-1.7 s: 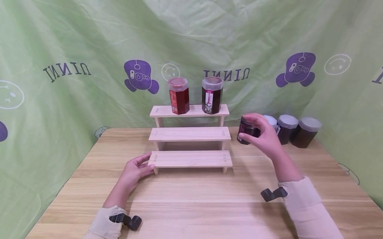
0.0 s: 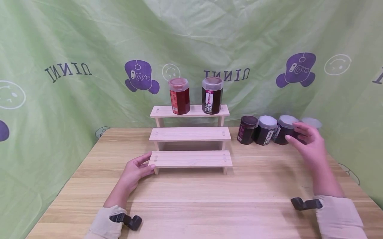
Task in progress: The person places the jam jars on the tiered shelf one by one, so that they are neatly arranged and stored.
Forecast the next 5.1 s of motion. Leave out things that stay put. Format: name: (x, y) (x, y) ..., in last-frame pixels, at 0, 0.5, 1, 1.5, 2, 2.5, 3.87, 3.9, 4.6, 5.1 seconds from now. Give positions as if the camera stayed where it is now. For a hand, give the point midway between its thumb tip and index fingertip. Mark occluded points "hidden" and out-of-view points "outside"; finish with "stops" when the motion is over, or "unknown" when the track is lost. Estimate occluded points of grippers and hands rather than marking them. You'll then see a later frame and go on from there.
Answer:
dark brown jam jar with gray lid: (306, 131) (306, 131) (306, 131) (306, 131) (306, 131) (307, 132) (306, 136) (306, 136) (307, 140) (306, 143)
right hand: (291, 130) (300, 133) (310, 132) (318, 129) (317, 125) (314, 125) (314, 127) (314, 127) (315, 132) (315, 134)

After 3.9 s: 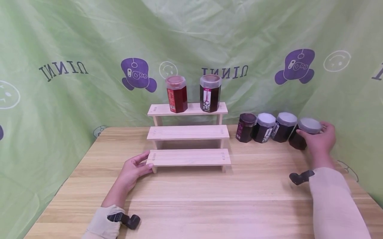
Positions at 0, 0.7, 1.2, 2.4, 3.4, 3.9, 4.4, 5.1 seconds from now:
dark brown jam jar with gray lid: (305, 133) (305, 138) (305, 141) (294, 143) (278, 144) (268, 144) (259, 145) (247, 145)
right hand: (312, 125) (314, 129) (314, 131) (302, 135) (284, 137) (274, 137) (265, 138) (251, 139)

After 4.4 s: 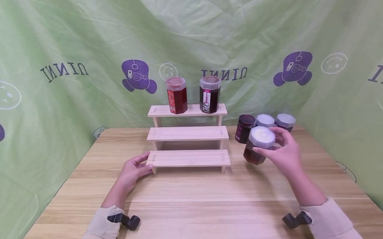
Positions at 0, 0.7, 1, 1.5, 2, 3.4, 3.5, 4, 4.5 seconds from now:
dark brown jam jar with gray lid: (259, 145) (246, 145) (240, 146) (228, 147) (217, 145) (189, 128) (187, 126) (179, 125) (177, 122)
right hand: (264, 139) (250, 139) (244, 139) (231, 140) (219, 139) (189, 120) (187, 118) (178, 117) (176, 112)

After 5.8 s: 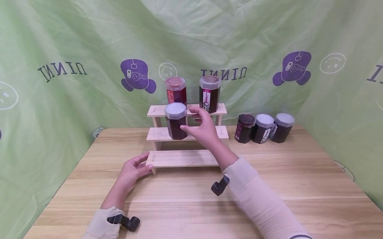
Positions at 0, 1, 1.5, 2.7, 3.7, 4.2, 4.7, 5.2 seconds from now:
right hand: (185, 118) (199, 125) (207, 130) (235, 133) (258, 133) (273, 131) (285, 132) (289, 132)

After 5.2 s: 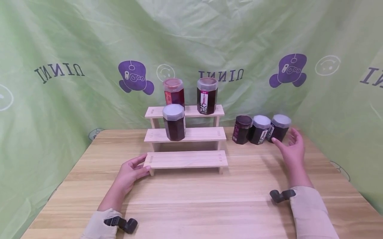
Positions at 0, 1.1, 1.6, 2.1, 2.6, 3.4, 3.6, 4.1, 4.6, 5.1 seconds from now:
dark jam jar with gray lid and white-pink label: (278, 129) (278, 129) (278, 129) (279, 130) (280, 132) (280, 136) (280, 138) (280, 140) (277, 142) (273, 143)
right hand: (286, 133) (286, 124) (285, 122) (285, 124) (286, 125) (287, 129) (287, 130) (287, 132) (283, 134) (280, 136)

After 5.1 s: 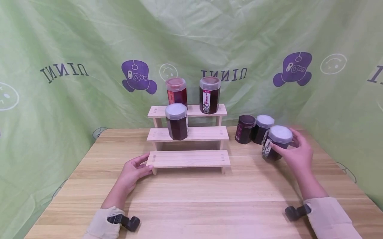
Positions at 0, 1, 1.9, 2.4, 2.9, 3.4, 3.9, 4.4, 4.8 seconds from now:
dark jam jar with gray lid and white-pink label: (276, 143) (267, 142) (255, 139) (245, 134) (235, 131) (223, 127) (217, 124) (215, 120) (215, 120)
right hand: (283, 136) (273, 135) (260, 132) (250, 127) (238, 122) (226, 119) (219, 116) (218, 112) (218, 112)

